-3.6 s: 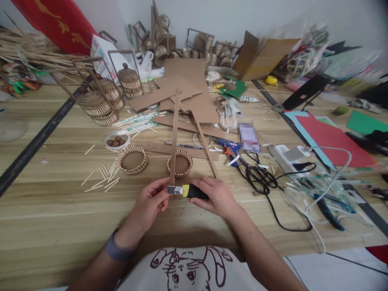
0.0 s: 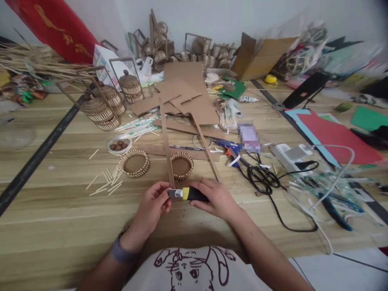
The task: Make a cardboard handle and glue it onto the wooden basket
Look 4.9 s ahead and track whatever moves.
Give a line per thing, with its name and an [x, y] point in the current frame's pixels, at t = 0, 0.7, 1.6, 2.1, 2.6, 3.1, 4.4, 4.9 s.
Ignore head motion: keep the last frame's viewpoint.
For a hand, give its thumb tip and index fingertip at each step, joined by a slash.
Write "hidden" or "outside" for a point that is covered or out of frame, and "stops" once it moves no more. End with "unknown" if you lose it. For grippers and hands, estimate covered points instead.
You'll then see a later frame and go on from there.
long narrow cardboard strip: [167, 146] [173, 146] [176, 147] [178, 146] [178, 146] [178, 146] [180, 152] [182, 146]
black and yellow utility knife: [192, 194] [194, 190] [193, 190] [194, 190] [202, 182] [193, 191] [200, 185] [207, 184]
right hand: [189, 202]/[188, 186] [191, 198]/[191, 182] [190, 199]/[190, 183] [191, 199]/[191, 183] [198, 189]/[198, 176] [190, 202]/[189, 183] [197, 192]/[196, 178] [193, 192]/[197, 182]

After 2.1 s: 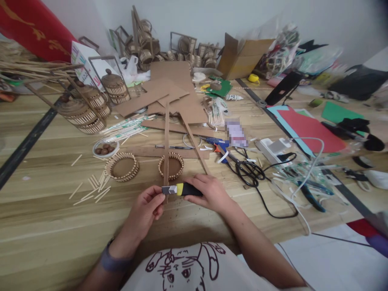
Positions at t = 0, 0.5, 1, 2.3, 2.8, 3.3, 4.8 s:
long narrow cardboard strip: [167, 146] [167, 146] [167, 147] [169, 152] [171, 146] [186, 144] [167, 158]
black and yellow utility knife: [186, 189] [193, 180] [184, 191] [191, 184] [197, 183] [191, 188] [185, 193]
right hand: [182, 199]/[182, 182] [189, 188]/[189, 175] [181, 201]/[180, 183] [188, 191]/[187, 177] [184, 191]/[188, 181] [180, 193]/[185, 190] [189, 196]/[186, 192]

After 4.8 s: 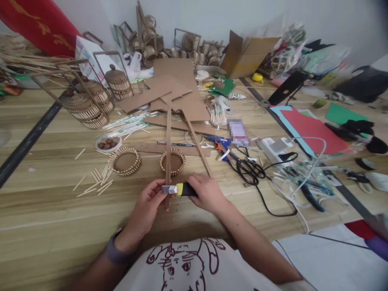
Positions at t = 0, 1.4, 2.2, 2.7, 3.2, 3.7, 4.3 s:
black and yellow utility knife: [186, 189] [188, 188] [191, 183] [192, 184] [191, 184] [192, 184] [195, 181]
left hand: [171, 188]/[170, 184] [172, 190]/[172, 186] [173, 189]/[172, 187] [175, 191]/[173, 189] [175, 192]/[173, 191] [175, 193]/[173, 193] [174, 193]/[169, 195]
right hand: [190, 192]/[186, 188] [192, 189]/[189, 186] [196, 186]/[193, 182] [196, 185]/[193, 182] [194, 186]/[192, 183] [195, 185]/[192, 182] [197, 184]/[194, 179]

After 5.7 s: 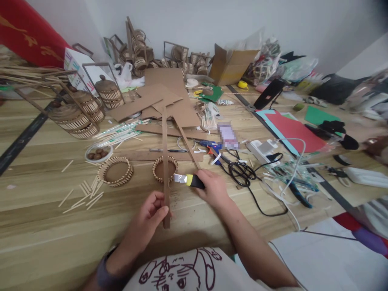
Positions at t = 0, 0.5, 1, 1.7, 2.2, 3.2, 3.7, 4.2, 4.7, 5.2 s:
long narrow cardboard strip: [166, 162] [164, 163] [165, 164] [167, 167] [171, 170] [168, 167] [171, 168] [171, 169] [173, 169] [174, 171]
black and yellow utility knife: [195, 181] [184, 191] [185, 190] [188, 187] [187, 189] [187, 189] [190, 185] stops
left hand: [169, 205]/[168, 204] [169, 204]/[167, 201] [168, 204]/[167, 201] [166, 205]/[165, 205] [167, 205]/[169, 196] stops
right hand: [196, 184]/[192, 179] [189, 193]/[185, 189] [189, 192]/[185, 189] [192, 190]/[187, 185] [189, 191]/[187, 187] [190, 191]/[186, 187] [193, 188]/[189, 183] stops

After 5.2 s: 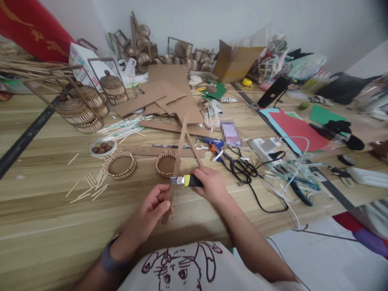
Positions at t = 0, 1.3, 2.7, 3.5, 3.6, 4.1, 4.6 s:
long narrow cardboard strip: [177, 166] [169, 172] [165, 164] [167, 169] [165, 166] [107, 139] [137, 146]
black and yellow utility knife: [192, 180] [187, 186] [190, 183] [191, 185] [185, 192] stops
left hand: [171, 199]/[173, 189] [173, 194]/[170, 196] [171, 193]/[169, 194] [169, 193]/[171, 181] [169, 192]/[170, 180] [145, 182]/[144, 179] [148, 178]/[147, 177]
right hand: [195, 182]/[191, 178] [191, 187]/[187, 184] [192, 185]/[189, 181] [192, 187]/[187, 183] [190, 191]/[184, 187] [184, 203]/[179, 188] [197, 168]/[197, 171]

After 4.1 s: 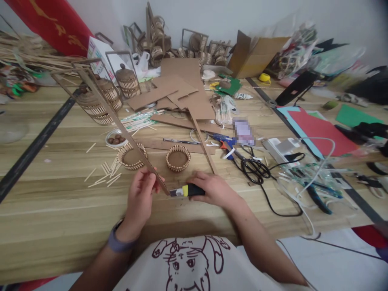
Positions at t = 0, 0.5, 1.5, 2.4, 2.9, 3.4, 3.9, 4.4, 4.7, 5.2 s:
long narrow cardboard strip: [123, 130] [149, 139] [162, 147] [162, 150] [159, 146] [151, 125] [156, 130] [154, 135] stops
blue hot glue gun: [227, 141] [227, 141] [227, 141] [227, 142] [235, 136] [228, 156] [226, 161] [223, 163] stops
left hand: [157, 173]/[155, 171] [159, 170]/[158, 169] [163, 171]/[159, 167] [163, 172]/[160, 166] [162, 172]/[159, 166] [162, 173]/[159, 170] [167, 174]/[164, 173] stops
right hand: [192, 197]/[188, 183] [207, 165]/[207, 167] [249, 149]/[246, 155] [226, 150]/[230, 152] [235, 147]/[236, 148] [223, 173]/[220, 169] [219, 176]/[217, 172] stops

